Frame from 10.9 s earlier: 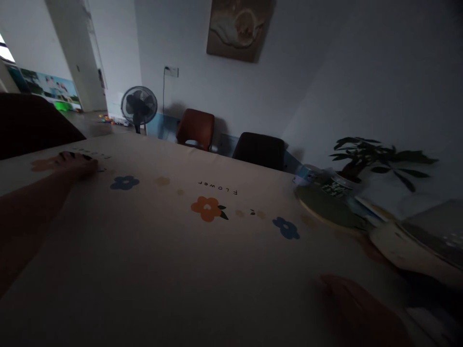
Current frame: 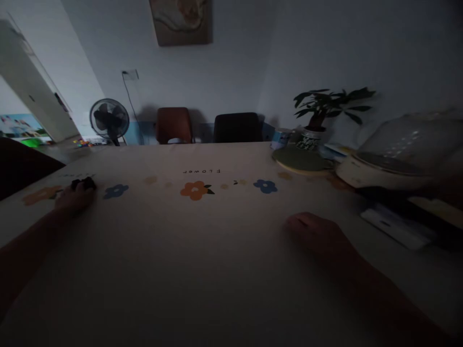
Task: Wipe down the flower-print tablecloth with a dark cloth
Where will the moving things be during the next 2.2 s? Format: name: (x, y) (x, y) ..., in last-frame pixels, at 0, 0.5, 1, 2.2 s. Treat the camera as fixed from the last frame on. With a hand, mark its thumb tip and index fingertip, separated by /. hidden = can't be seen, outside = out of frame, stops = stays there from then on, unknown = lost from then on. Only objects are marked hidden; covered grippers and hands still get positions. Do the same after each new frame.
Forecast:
dark cloth: (84, 185) (117, 187) (174, 187) hidden
left hand: (92, 183)/(83, 184) (121, 189)/(116, 184) (177, 196)/(173, 185) (334, 261)/(330, 240)
right hand: (291, 219)/(293, 230) (289, 220)/(291, 232) (291, 220)/(291, 230) (313, 210)/(306, 216)

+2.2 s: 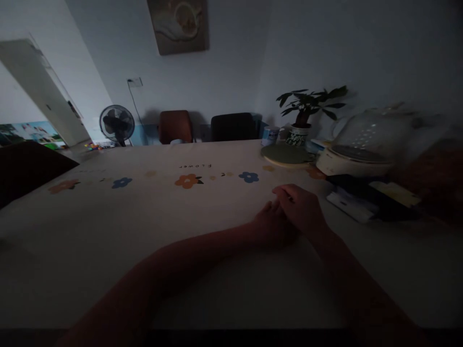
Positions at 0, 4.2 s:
left hand: (295, 231)/(296, 217) (290, 203)/(289, 189)
right hand: (276, 190)/(273, 196) (288, 186)/(284, 195)

